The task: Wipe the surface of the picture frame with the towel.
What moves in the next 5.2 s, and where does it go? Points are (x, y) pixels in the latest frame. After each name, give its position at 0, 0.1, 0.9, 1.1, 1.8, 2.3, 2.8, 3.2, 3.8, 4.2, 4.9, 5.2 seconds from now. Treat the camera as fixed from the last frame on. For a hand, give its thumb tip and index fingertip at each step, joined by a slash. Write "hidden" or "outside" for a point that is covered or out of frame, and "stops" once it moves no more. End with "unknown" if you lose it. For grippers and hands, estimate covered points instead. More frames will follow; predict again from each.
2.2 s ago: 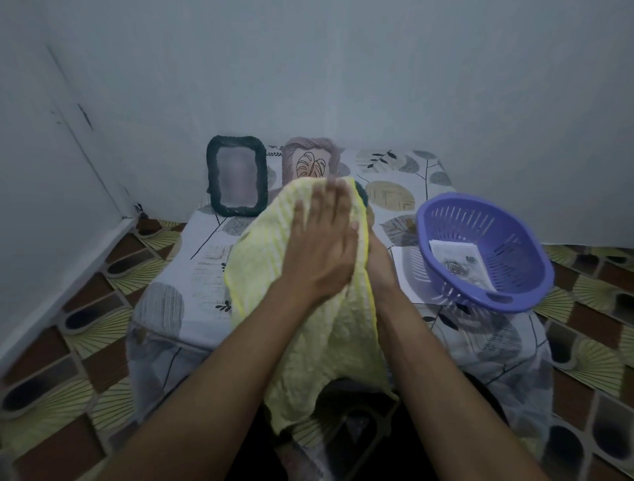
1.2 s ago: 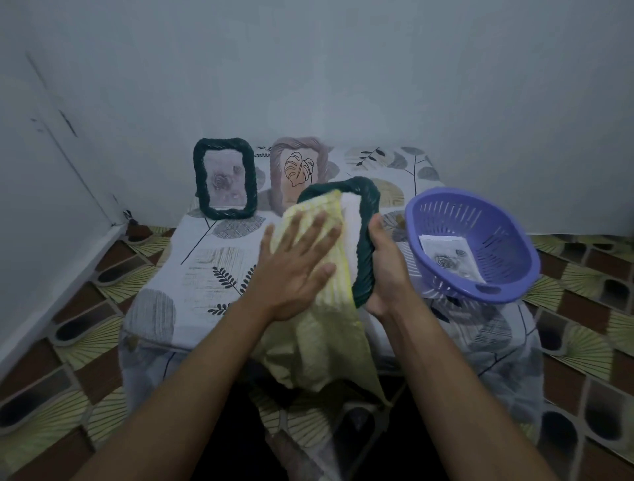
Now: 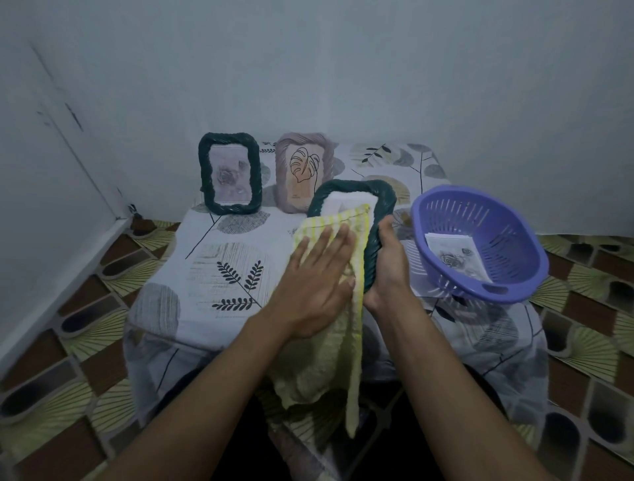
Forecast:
yellow checked towel: (322, 312) (311, 300) (308, 312) (312, 317) (306, 315) (324, 322) (324, 324) (317, 320) (310, 303) (305, 332) (315, 310) (302, 300)
green picture frame with cat picture: (347, 236) (340, 243) (324, 270) (326, 263) (342, 263) (343, 256) (339, 255) (340, 259) (340, 263) (336, 272) (327, 252) (327, 253)
left hand: (351, 273)/(349, 230) (334, 248)/(325, 207) (304, 229)/(276, 200) (322, 226)/(295, 197) (310, 226)/(292, 192) (366, 284)/(364, 239) (356, 271)/(354, 227) (310, 230)/(289, 198) (336, 267)/(343, 227) (297, 210)/(296, 225) (355, 261)/(358, 219) (296, 196)/(281, 188)
right hand: (382, 217)/(348, 212) (374, 222)/(338, 217) (356, 241)/(328, 243) (353, 236)/(323, 238) (376, 231)/(342, 231) (375, 224)/(340, 228) (368, 223)/(336, 228) (366, 224)/(332, 228) (364, 228)/(331, 235) (360, 229)/(332, 239) (379, 218)/(348, 247) (378, 212)/(343, 241)

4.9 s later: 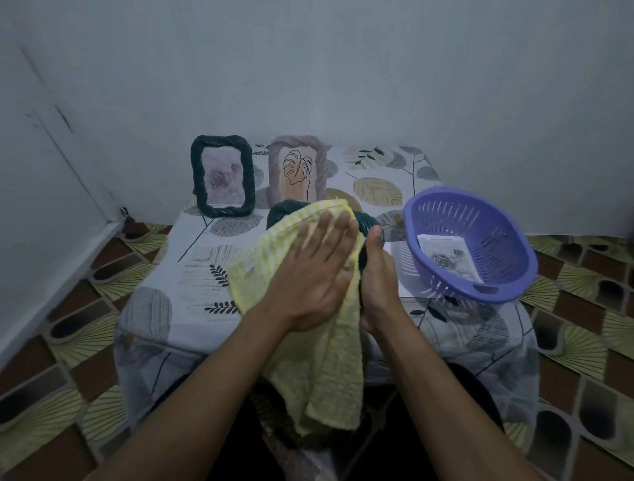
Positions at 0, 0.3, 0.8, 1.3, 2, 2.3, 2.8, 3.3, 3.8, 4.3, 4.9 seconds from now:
yellow checked towel: (307, 312) (295, 302) (318, 306) (292, 312) (301, 307) (308, 295) (316, 306) (307, 323) (296, 322) (289, 314) (288, 302)
green picture frame with cat picture: (319, 254) (319, 255) (318, 256) (325, 255) (326, 249) (325, 251) (324, 255) (337, 249) (313, 228) (320, 237) (326, 235)
left hand: (346, 262)/(350, 221) (288, 199)/(273, 190) (370, 268)/(369, 219) (299, 209)/(276, 178) (289, 201)/(278, 176) (360, 227)/(363, 194) (330, 216)/(312, 183) (295, 240)/(288, 212) (279, 230)/(261, 207) (306, 231)/(281, 199) (308, 229)/(282, 199)
right hand: (370, 220)/(340, 248) (368, 214)/(334, 242) (375, 218)/(351, 216) (381, 221)/(348, 225) (385, 211)/(353, 217) (377, 227)/(343, 231) (374, 223)/(344, 230) (397, 236)/(365, 235) (369, 236)/(352, 239) (336, 212)/(337, 208) (347, 212)/(335, 215)

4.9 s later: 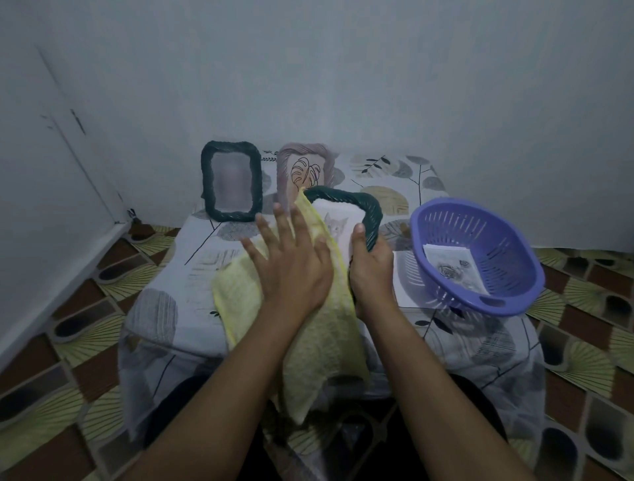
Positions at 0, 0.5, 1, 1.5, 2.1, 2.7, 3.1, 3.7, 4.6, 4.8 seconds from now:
yellow checked towel: (295, 309) (307, 315) (309, 313) (314, 321) (314, 332) (252, 270) (220, 279) stops
green picture frame with cat picture: (335, 243) (345, 256) (339, 266) (322, 264) (353, 250) (341, 257) (333, 260) (335, 265) (330, 228) (334, 235)
left hand: (317, 237)/(292, 206) (318, 242)/(306, 206) (363, 282)/(366, 240) (324, 229)/(301, 203) (326, 269)/(333, 259) (213, 173)/(213, 163) (256, 276)/(258, 268) (295, 251)/(289, 245) (317, 252)/(316, 247) (319, 262)/(318, 254)
right hand: (356, 221)/(344, 224) (375, 231)/(360, 235) (398, 237)/(380, 239) (369, 232)/(335, 235) (390, 235)/(369, 233) (383, 243)/(363, 241) (374, 247)/(354, 245) (366, 250)/(354, 254) (378, 229)/(381, 221) (375, 229)/(359, 229)

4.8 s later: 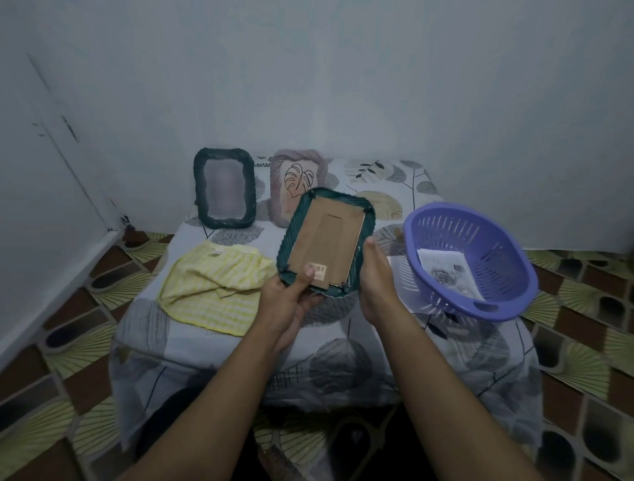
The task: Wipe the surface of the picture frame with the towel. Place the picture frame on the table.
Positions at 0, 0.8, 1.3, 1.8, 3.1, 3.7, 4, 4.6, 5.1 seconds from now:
green picture frame with cat picture: (326, 242) (321, 266) (326, 274) (356, 254) (367, 198) (373, 191) stops
left hand: (312, 269)/(310, 260) (333, 286)/(301, 255) (324, 254)/(300, 243) (320, 250)/(318, 253) (338, 187)/(356, 191) (340, 180)/(355, 187) (338, 184)/(354, 189) (336, 181)/(345, 193) (347, 187)/(339, 178)
right hand: (368, 235)/(352, 235) (341, 267)/(337, 256) (355, 261)/(336, 261) (345, 263)/(327, 265) (398, 199)/(391, 190) (397, 194)/(403, 180) (392, 200)/(393, 185) (389, 201)/(394, 192) (385, 202)/(390, 185)

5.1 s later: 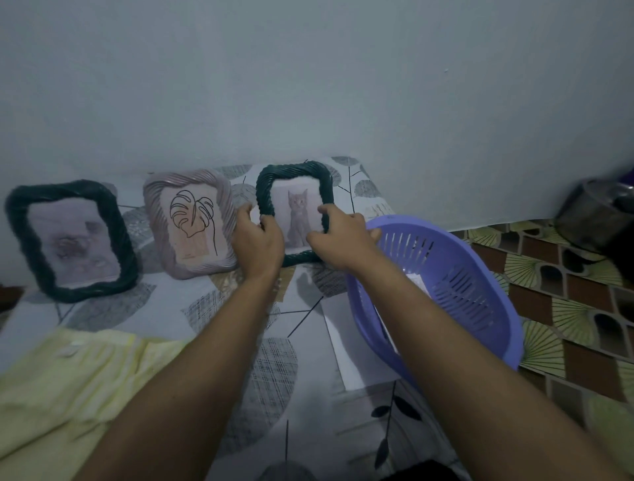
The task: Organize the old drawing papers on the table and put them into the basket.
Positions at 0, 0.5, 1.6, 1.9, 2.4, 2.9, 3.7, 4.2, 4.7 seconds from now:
stack of drawing papers: (357, 344) (357, 344) (314, 333) (267, 347) (254, 350) (271, 340) (281, 354) (264, 369) (268, 366)
left hand: (260, 216)/(249, 204) (340, 315)/(325, 288) (294, 318)/(283, 300) (250, 324)/(240, 304) (246, 320)/(247, 326) (235, 330)/(220, 302) (242, 344)/(235, 316) (232, 347)/(230, 325) (239, 358)/(244, 339)
right hand: (313, 234)/(318, 206) (343, 284)/(368, 258) (346, 291)/(353, 279) (350, 295)/(350, 271) (255, 397)/(256, 332) (298, 359)/(282, 332) (297, 346)/(280, 338) (288, 353)/(283, 330) (297, 352)/(287, 337)

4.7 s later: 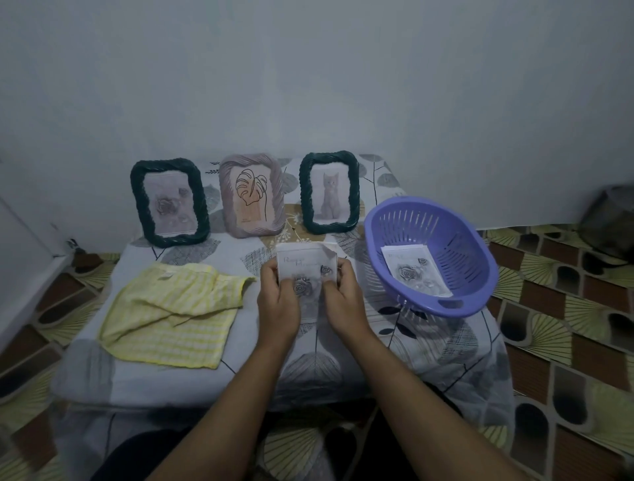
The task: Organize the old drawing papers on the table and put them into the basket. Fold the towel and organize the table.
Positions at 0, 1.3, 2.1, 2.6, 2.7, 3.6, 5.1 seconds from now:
yellow checked towel: (173, 313) (173, 313) (173, 313) (173, 313) (173, 313) (173, 313) (188, 312)
stack of drawing papers: (307, 281) (417, 271) stops
left hand: (288, 276)/(292, 262) (397, 230)/(407, 241) (401, 251)/(404, 250) (406, 237)/(410, 230) (401, 230)/(411, 224) (371, 249)/(356, 230) (185, 311)/(193, 299)
right hand: (327, 279)/(320, 266) (426, 251)/(430, 249) (419, 297)/(429, 256) (420, 273)/(425, 239) (428, 255)/(429, 230) (441, 252)/(463, 228) (222, 292)/(226, 298)

